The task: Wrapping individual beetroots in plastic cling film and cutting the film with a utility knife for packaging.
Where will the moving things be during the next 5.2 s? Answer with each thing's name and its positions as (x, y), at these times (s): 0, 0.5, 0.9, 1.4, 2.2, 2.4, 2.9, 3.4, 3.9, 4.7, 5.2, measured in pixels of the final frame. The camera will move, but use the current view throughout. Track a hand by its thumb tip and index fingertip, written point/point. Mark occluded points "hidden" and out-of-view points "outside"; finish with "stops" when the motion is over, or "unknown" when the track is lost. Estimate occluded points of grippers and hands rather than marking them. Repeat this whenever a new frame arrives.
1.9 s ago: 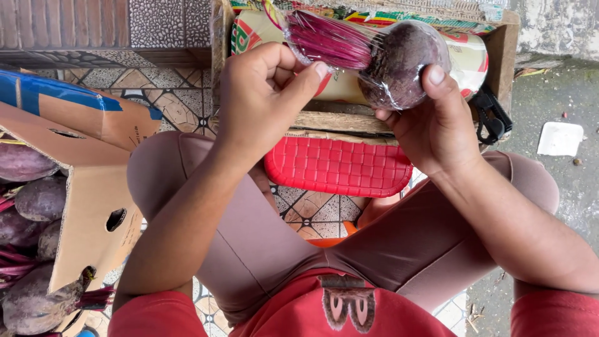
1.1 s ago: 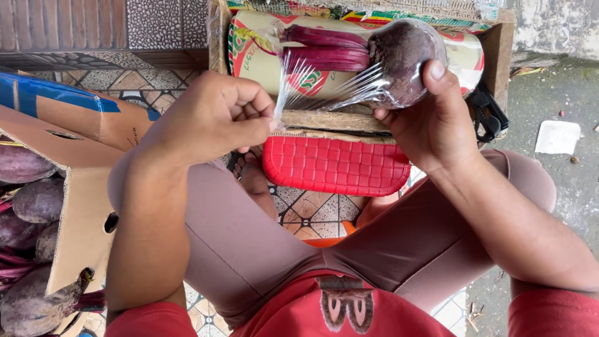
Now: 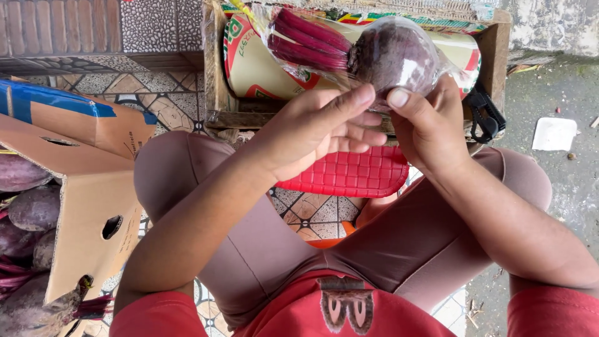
beetroot with purple stems: (384, 58) (382, 60) (376, 62) (385, 74) (388, 84) (383, 89) (378, 123) (375, 153) (367, 174) stops
black utility knife: (484, 112) (484, 112) (484, 112) (484, 112) (484, 112) (484, 112) (484, 112) (491, 97) (490, 102) (313, 115) (351, 112)
roll of cling film: (337, 70) (331, 74) (331, 71) (353, 48) (349, 52) (352, 51) (356, 65) (352, 77) (351, 80) (347, 75) (347, 75)
left hand: (364, 91)/(381, 105) (380, 74)/(386, 92) (372, 88)/(377, 93) (387, 124)/(398, 103) (373, 134)/(362, 116) (368, 127)/(371, 121) (379, 116)/(386, 126) (389, 189)/(386, 137) (373, 210)/(365, 150) (372, 207)/(378, 166) (372, 204)/(380, 177)
right hand: (392, 93)/(389, 60) (378, 113)/(401, 49) (390, 125)/(411, 73) (440, 97)/(397, 94) (406, 106)/(400, 74) (380, 125)/(393, 84) (389, 170)/(403, 103) (499, 89)/(505, 89) (487, 106)/(504, 79) (356, 123)/(324, 104) (389, 120)/(360, 97)

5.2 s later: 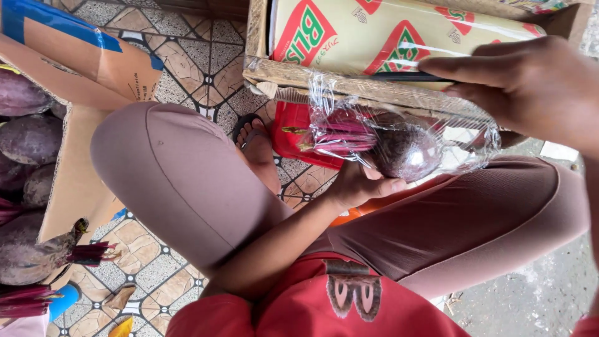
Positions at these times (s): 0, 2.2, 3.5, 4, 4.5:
beetroot with purple stems: (397, 148) (403, 130) (429, 108) (434, 114) (516, 62)
black utility knife: (412, 77) outside stops
left hand: (402, 183)/(411, 157) (371, 135)/(409, 139) outside (481, 36)/(456, 43) (466, 21)/(478, 10)
right hand: (447, 93)/(422, 62) (445, 172)/(421, 114) (435, 167)/(446, 59) (417, 176)/(559, 19) (543, 121)/(539, 6)

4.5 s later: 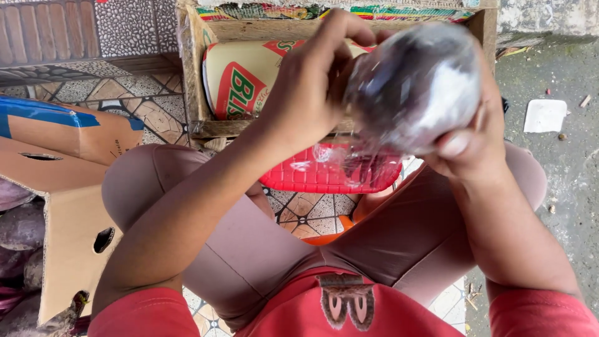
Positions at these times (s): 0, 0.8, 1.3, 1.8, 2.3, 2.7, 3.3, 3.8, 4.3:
beetroot with purple stems: (412, 91) (466, 49) (433, 57) (427, 69) (435, 80) (440, 82) (469, 51) (477, 40) (492, 33)
left hand: (362, 60)/(366, 52) (332, 31)/(350, 23) (347, 36)/(343, 54) (388, 69)/(372, 63) (384, 80)/(356, 73) (371, 106)/(349, 114) (368, 87)/(347, 65) (324, 82)/(352, 39) (334, 50)/(333, 56)
right hand: (439, 145)/(421, 36) (558, 28)/outside (475, 61)/(432, 7) (418, 121)/(449, 11) (454, 136)/(449, 14) (468, 138)/(464, 13) (517, 72)/(467, 5) (564, 23)/outside (584, 15)/outside

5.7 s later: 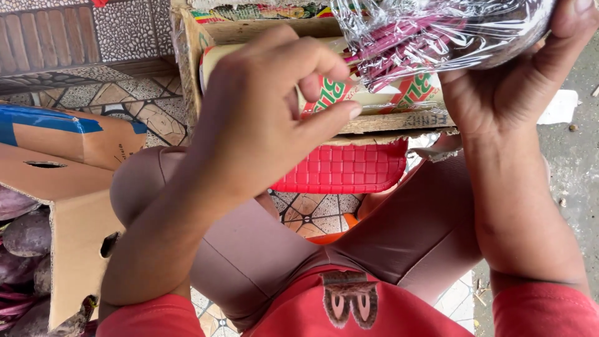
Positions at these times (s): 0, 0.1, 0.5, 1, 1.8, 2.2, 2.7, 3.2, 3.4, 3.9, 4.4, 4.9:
beetroot with purple stems: (477, 28) (474, 28) (487, 29) (499, 29) (489, 39) (463, 36) (441, 64) (464, 45) (462, 49) (487, 29) (461, 27) (415, 46)
left hand: (351, 106)/(343, 88) (357, 94)/(342, 80) (353, 63)/(343, 73) (286, 38)/(276, 66) (353, 56)/(345, 54) (340, 83)/(322, 79) (369, 80)/(356, 86) (386, 81)/(375, 82) (385, 76)/(374, 77) (371, 77)/(355, 87) (340, 30)/(339, 14) (349, 88)/(344, 50)
right hand: (572, 0)/outside (571, 1)/outside (580, 3)/outside (592, 7)/outside (584, 29)/outside (553, 5)/outside (505, 73)/(441, 16) (536, 37)/outside (550, 31)/outside (579, 1)/outside (554, 4)/outside (447, 64)/outside

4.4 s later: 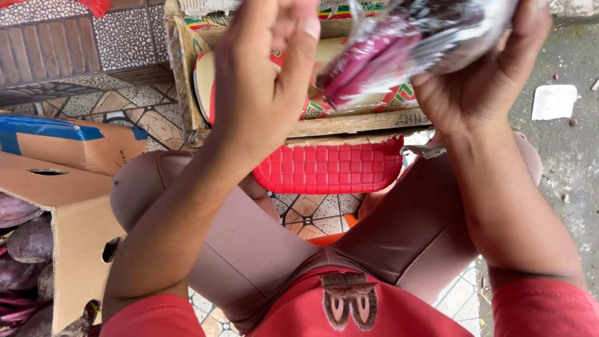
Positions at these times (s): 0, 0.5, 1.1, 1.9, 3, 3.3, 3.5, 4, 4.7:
beetroot with purple stems: (445, 28) (400, 48) (388, 61) (405, 66) (372, 126) (368, 111) (372, 105) (370, 76) (383, 81)
left hand: (322, 36)/(321, 20) (339, 90)/(331, 54) (319, 83)/outside (371, 82)/(344, 104) (332, 116)/(318, 119) (314, 120)/(309, 117) (313, 121)/(307, 115) (368, 103)/(339, 91) (361, 80)/(342, 89)
right hand: (532, 3)/outside (430, 65)/outside (379, 124)/(428, 11) (408, 136)/(436, 14) (413, 165)/(361, 65) (400, 161)/(368, 51) (391, 159)/(374, 44) (364, 132)/(379, 22) (358, 144)/(389, 35)

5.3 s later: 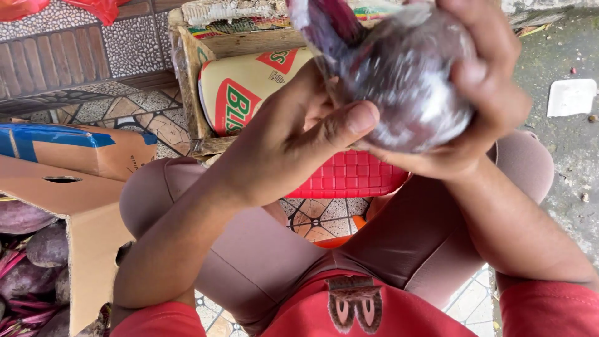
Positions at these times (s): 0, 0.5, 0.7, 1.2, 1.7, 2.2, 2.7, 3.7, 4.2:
beetroot with purple stems: (404, 80) (364, 87) (382, 98) (387, 91) (410, 76) (411, 61) (387, 85) (352, 69) (378, 47)
left hand: (367, 116)/(377, 91) (394, 140)/(383, 57) (395, 146)/(378, 76) (401, 137)/(363, 47) (385, 90)/(389, 101) (410, 99)/(421, 109) (410, 87)/(380, 28) (365, 12)/(377, 8) (384, 104)/outside
right hand: (365, 124)/(465, 72) (445, 118)/(458, 11) (382, 144)/(361, 45) (386, 77)/(373, 36) (359, 86)/(363, 85) (380, 105)/(389, 115) (370, 113)/(373, 120) (330, 131)/(378, 12) (403, 66)/(388, 18)

